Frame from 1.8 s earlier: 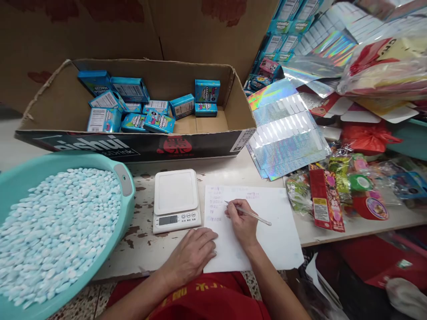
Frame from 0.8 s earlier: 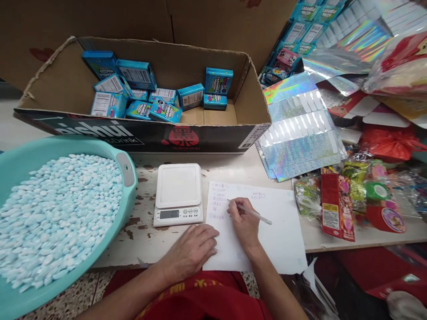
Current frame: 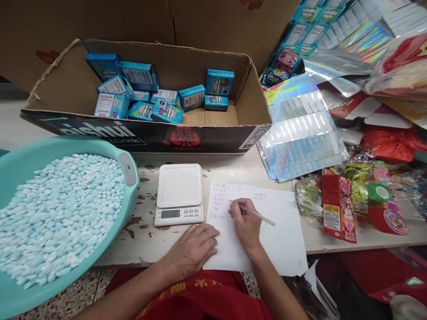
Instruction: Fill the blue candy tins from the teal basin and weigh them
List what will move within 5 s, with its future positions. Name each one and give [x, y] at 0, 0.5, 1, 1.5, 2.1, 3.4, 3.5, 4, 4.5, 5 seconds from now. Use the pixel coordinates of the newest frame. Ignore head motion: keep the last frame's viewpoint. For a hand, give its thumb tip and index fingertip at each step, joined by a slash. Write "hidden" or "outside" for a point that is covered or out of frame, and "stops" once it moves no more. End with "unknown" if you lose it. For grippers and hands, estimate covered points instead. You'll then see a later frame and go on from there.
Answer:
silver pen: [253, 212] [251, 213] [250, 212] [269, 229] [243, 242] [293, 220] [294, 215] [290, 209] stops
left hand: [214, 247]/[216, 246] [214, 248]/[216, 245] [214, 248]/[216, 246] [202, 240]/[209, 229] [201, 240]/[200, 236] [211, 253]/[219, 255] [211, 251]/[220, 253] [211, 249]/[220, 245] stops
right hand: [235, 201]/[234, 205] [234, 202]/[233, 206] [233, 202]/[232, 207] [241, 218]/[242, 213] [216, 239]/[216, 239] [279, 211]/[280, 209] [280, 205]/[281, 205] [275, 198]/[274, 203] stops

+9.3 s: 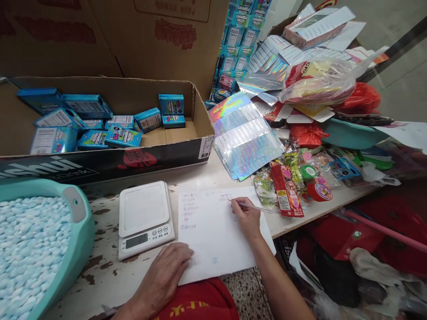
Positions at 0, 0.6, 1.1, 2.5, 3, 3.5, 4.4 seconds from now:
silver pen: [250, 206] [255, 203] [223, 256] hidden hidden [167, 257] [265, 219]
left hand: [185, 263]/[194, 257] [185, 263]/[194, 260] [168, 264]/[169, 257] unknown
right hand: [233, 200]/[233, 203] [242, 197]/[244, 199] [194, 258]/[197, 253] unknown

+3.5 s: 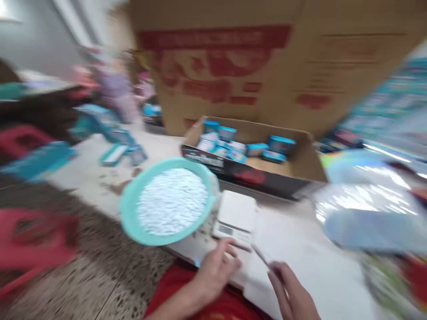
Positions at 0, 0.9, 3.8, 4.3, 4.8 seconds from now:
silver pen: [262, 258] outside hidden hidden hidden
white sheet of paper with notes: [284, 258] [319, 291] [348, 189] stops
left hand: [242, 263]/[238, 251] [303, 284]/[285, 281] unknown
right hand: [269, 272]/[265, 273] outside [375, 260]/[362, 253] [363, 261]/[356, 254] [351, 252]/[354, 246]

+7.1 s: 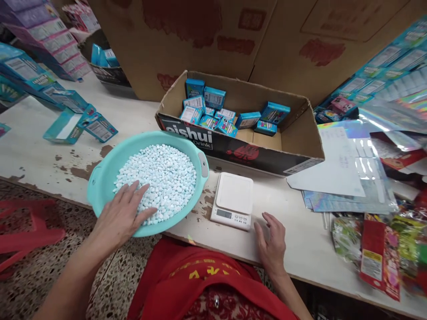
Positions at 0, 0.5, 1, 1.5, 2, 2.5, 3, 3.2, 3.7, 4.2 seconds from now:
blue candy tin: [248, 120] [248, 120] [244, 125] [248, 121] [219, 159] [176, 174] [161, 176] [162, 175] [161, 179] [175, 169]
handful of pale blue candies: hidden hidden hidden hidden [143, 187] [132, 171] [128, 169] [128, 168] [132, 166] hidden
left hand: [152, 209]/[147, 189] [160, 210]/[162, 186] [162, 214]/[161, 189] [162, 206]/[164, 191] [149, 172]/[147, 171] [125, 150]/[130, 157] [121, 134]/[127, 150] [124, 132]/[130, 147] [125, 127]/[136, 140] [119, 132]/[129, 142]
right hand: [258, 225]/[262, 214] [264, 127]/[263, 120] [236, 110]/[247, 116] [252, 113]/[252, 105] [220, 148]/[228, 136] [156, 175]/[170, 160] [149, 181]/[154, 169] [149, 178]/[156, 166] [147, 182]/[153, 168] [159, 174]/[170, 158]

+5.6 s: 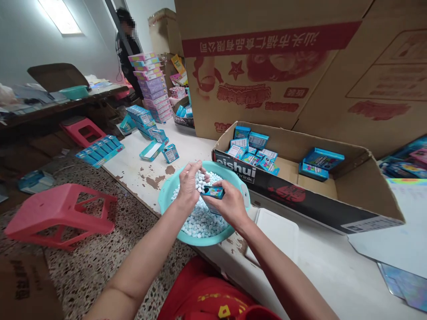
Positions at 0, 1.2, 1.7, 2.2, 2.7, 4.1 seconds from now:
blue candy tin: [213, 196] [213, 191] [215, 192] [229, 194] [223, 196] [212, 196]
handful of pale blue candies: [200, 181] [204, 181] [200, 185] [196, 188] [193, 192] [193, 181]
left hand: [203, 160]/[200, 169] [209, 161]/[205, 167] [214, 160]/[210, 165] [218, 212]/[214, 207] [201, 176]/[197, 184] [200, 160]/[195, 169]
right hand: [206, 197]/[211, 188] [206, 195]/[211, 186] [208, 196]/[213, 187] [221, 195]/[227, 186] [216, 198]/[223, 190] [206, 199]/[212, 190]

